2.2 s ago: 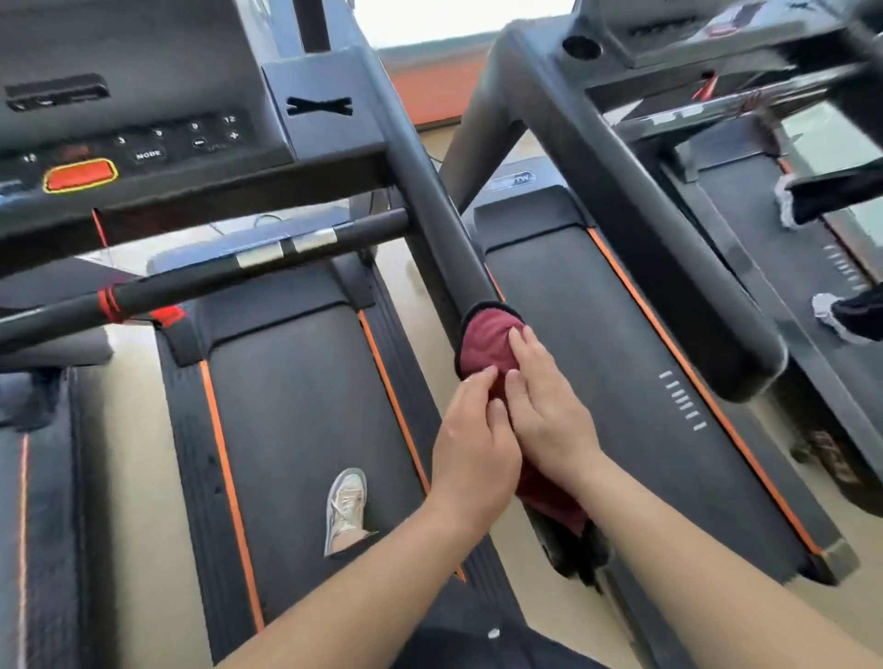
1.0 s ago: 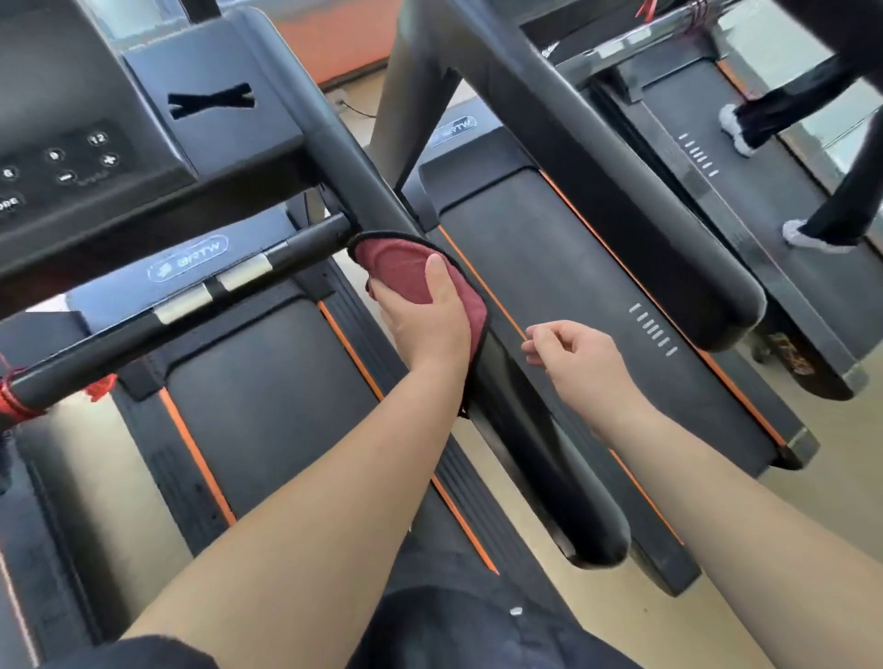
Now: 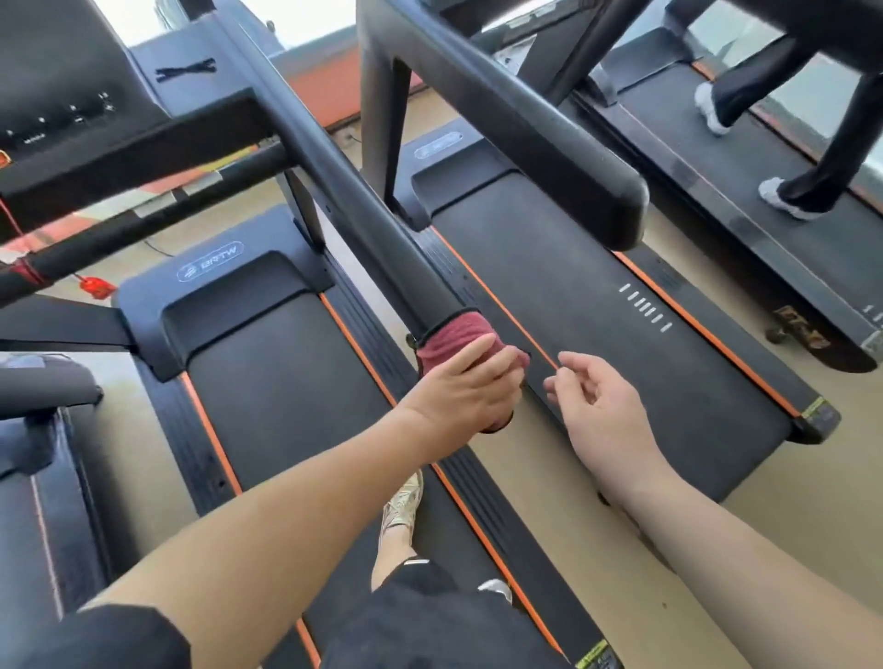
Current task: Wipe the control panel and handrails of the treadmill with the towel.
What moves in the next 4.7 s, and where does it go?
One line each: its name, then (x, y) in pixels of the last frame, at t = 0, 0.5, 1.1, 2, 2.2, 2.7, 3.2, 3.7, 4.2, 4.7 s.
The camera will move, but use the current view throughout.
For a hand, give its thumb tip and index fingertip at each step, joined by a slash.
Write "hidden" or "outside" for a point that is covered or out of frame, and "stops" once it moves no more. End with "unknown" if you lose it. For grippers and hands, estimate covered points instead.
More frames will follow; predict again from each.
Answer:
dark red towel with black trim: (462, 359) (390, 237) (523, 366) (674, 144) (668, 138) (615, 151) (577, 127) (591, 136) (592, 154) (603, 152)
left hand: (484, 403)/(500, 388) (449, 248)/(439, 261) (579, 337)/(571, 351) (661, 123)/(643, 137) (657, 125)/(644, 138) (650, 149)/(587, 144) (592, 118)/(545, 122) (593, 114)/(551, 138) (567, 130)/(545, 159) (608, 147)/(572, 152)
right hand: (561, 370)/(554, 357) (522, 317)/(509, 325) (637, 350)/(614, 388) (705, 69)/(698, 104) (677, 89)/(677, 110) (603, 91)/(596, 103) (572, 70)/(565, 75) (591, 86)/(591, 90) (592, 104)/(572, 108) (559, 108)/(527, 105)

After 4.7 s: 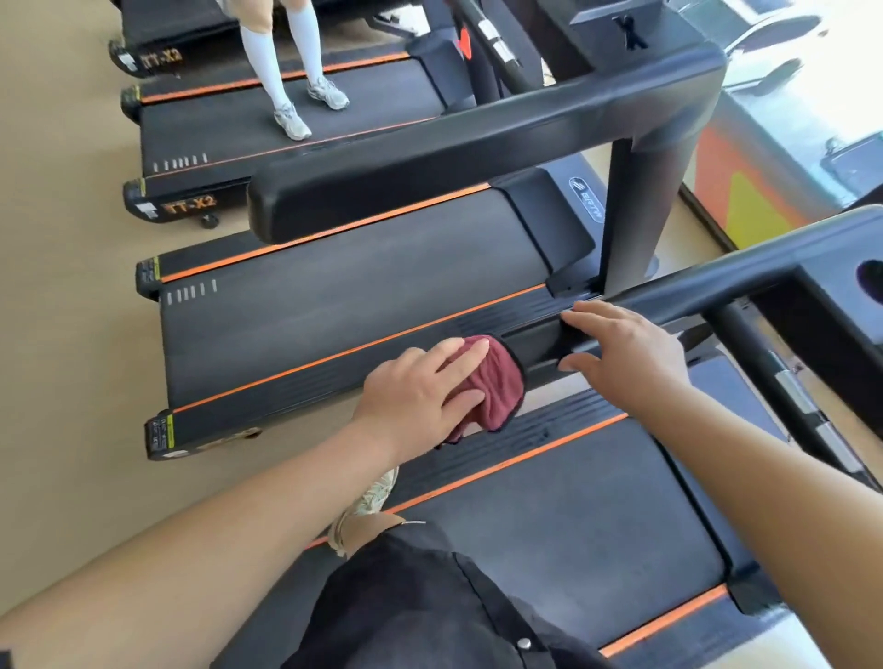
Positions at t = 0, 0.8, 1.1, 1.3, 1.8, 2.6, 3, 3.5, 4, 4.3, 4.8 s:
dark red towel with black trim: (476, 386) (529, 355) (561, 330) (591, 329) (601, 327) (508, 357) (534, 346) (532, 343) (585, 325) (616, 319) (687, 288)
left hand: (477, 388)/(479, 341) (558, 326)/(558, 294) (584, 339)/(597, 304) (622, 314)/(621, 278) (631, 300)/(613, 288) (512, 388)/(518, 331) (564, 324)/(547, 286) (556, 372)/(562, 325) (629, 341)/(619, 279) (650, 335)/(644, 297) (720, 306)/(721, 271)
right hand: (562, 354)/(563, 308) (587, 366)/(575, 308) (643, 336)/(627, 289) (649, 333)/(639, 292) (640, 318)/(632, 288) (637, 338)/(633, 286) (638, 337)/(632, 283) (642, 336)/(636, 285) (657, 334)/(669, 277) (772, 343)/(786, 334) (760, 355)/(788, 357)

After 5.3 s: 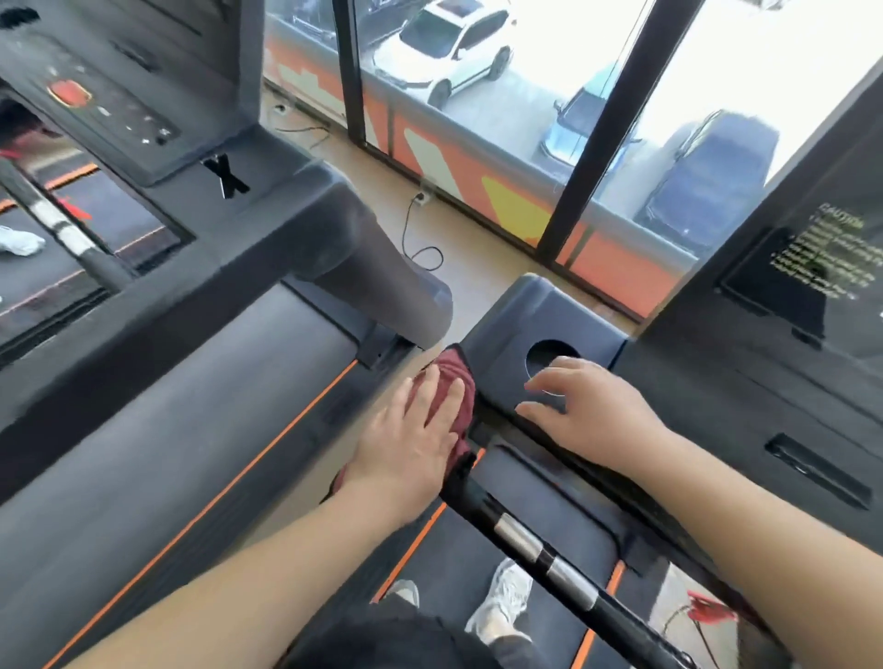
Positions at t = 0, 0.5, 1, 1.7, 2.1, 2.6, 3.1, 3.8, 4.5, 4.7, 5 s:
dark red towel with black trim: (428, 411) (482, 366) (524, 327) (542, 315) (552, 312) (558, 319) (558, 317) (523, 314) (533, 342) (536, 339) (534, 373)
left hand: (447, 434)/(445, 385) (498, 379)/(499, 339) (554, 345)/(553, 305) (588, 353)/(600, 317) (605, 338)/(613, 309) (620, 346)/(630, 316) (616, 345)/(625, 315) (567, 358)/(570, 343) (558, 392)/(563, 378) (571, 385)/(577, 361) (591, 383)/(587, 386)
right hand: (516, 407)/(523, 390) (587, 445)/(593, 353) (583, 434)/(591, 345) (585, 435)/(591, 360) (591, 446)/(631, 364) (593, 439)/(637, 356) (592, 438)/(636, 356) (588, 445)/(621, 360) stops

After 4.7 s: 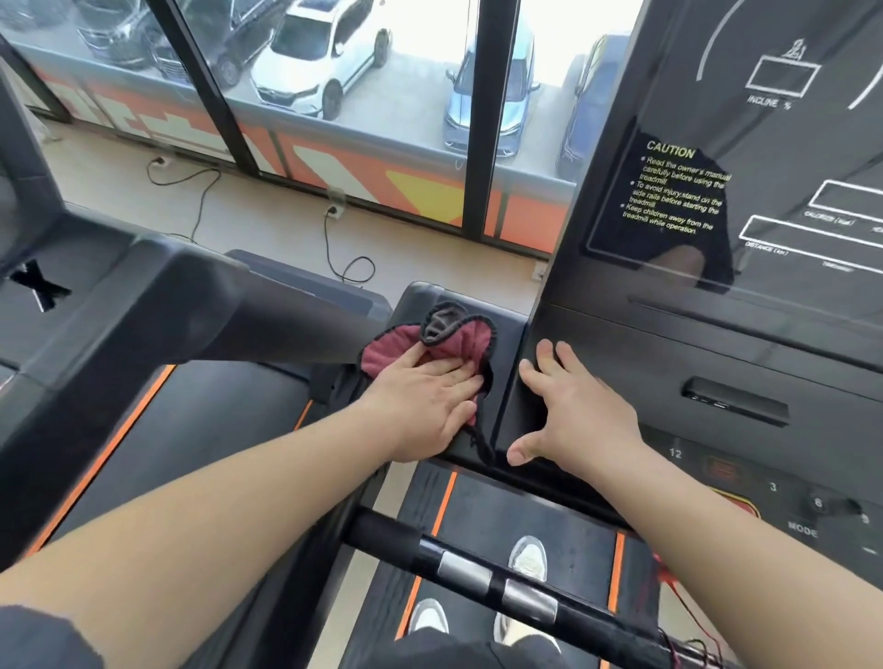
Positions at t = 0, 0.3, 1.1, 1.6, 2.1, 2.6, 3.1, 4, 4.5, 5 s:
dark red towel with black trim: (430, 359) (436, 396) (428, 314) (446, 309) (438, 401) (441, 354) (498, 340) (498, 412) (318, 528) (386, 559)
left hand: (475, 398)/(481, 365) (494, 389)/(494, 391) (466, 326)/(459, 285) (498, 321)/(494, 287) (452, 454)/(461, 421) (490, 365)/(486, 323) (526, 352)/(523, 316) (495, 464)/(524, 427) (401, 587)/(416, 539) (413, 544)/(422, 509)
right hand: (500, 453)/(518, 348) (502, 455)/(518, 349) (498, 453)/(519, 350) (500, 451)/(519, 349) (502, 459)/(524, 353) (502, 452)/(523, 348) (506, 454)/(536, 343) (546, 554)/(540, 518) (475, 641)/(517, 595) (539, 643)/(580, 623)

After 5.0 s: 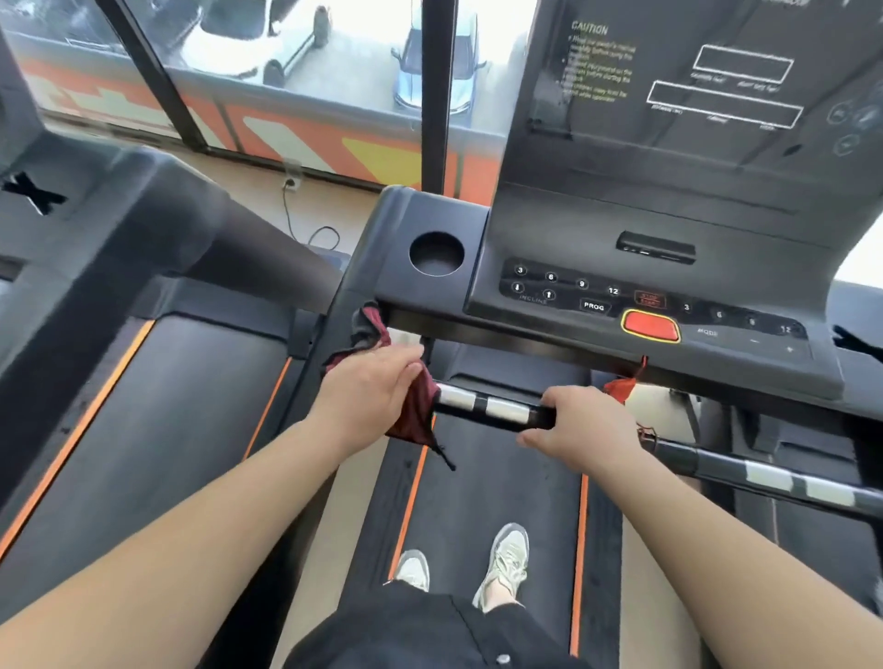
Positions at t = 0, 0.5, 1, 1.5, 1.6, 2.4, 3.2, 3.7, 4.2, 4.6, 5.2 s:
dark red towel with black trim: (389, 383) (446, 402) (445, 399) (472, 401) (545, 417) (528, 419) (558, 428) (552, 435) (447, 398) (497, 406) (594, 415)
left hand: (411, 363)/(414, 349) (489, 394)/(466, 387) (476, 401)/(468, 394) (506, 397)/(494, 398) (569, 443)/(564, 412) (548, 405)/(532, 404) (562, 425)/(555, 403) (546, 427)/(537, 400) (434, 372)/(428, 375) (528, 428)/(497, 398) (634, 457)/(610, 419)
right hand: (517, 436)/(548, 421) (519, 437)/(550, 424) (518, 440)/(546, 424) (595, 440)/(620, 390) (623, 459)/(646, 417) (638, 469)/(669, 448) (638, 470)/(669, 446) (636, 463)/(649, 427) (534, 428)/(538, 409) (603, 454)/(601, 407) (701, 467)/(716, 452)

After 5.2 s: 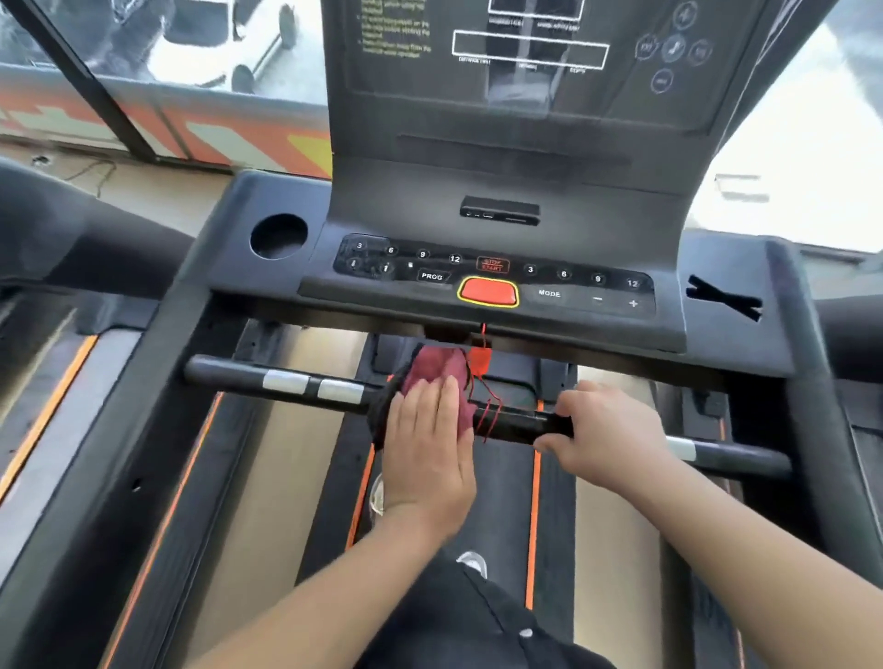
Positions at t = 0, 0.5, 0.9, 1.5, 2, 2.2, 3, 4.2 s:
dark red towel with black trim: (428, 389) (426, 393) (514, 412) (502, 421) (506, 415) (503, 424) (505, 436) (538, 399)
left hand: (463, 429)/(449, 392) (449, 402)/(456, 403) (539, 443)/(529, 408) (495, 457)/(515, 414) (511, 481)/(521, 413) (548, 432)/(522, 406) (542, 432)/(536, 420) (585, 434)/(564, 388)
right hand: (532, 433)/(555, 417) (532, 434)/(555, 409) (552, 428)/(560, 416) (538, 433)/(555, 416) (542, 431)/(556, 417) (546, 430)/(556, 416) (600, 455)/(617, 438) (599, 452)/(628, 444)

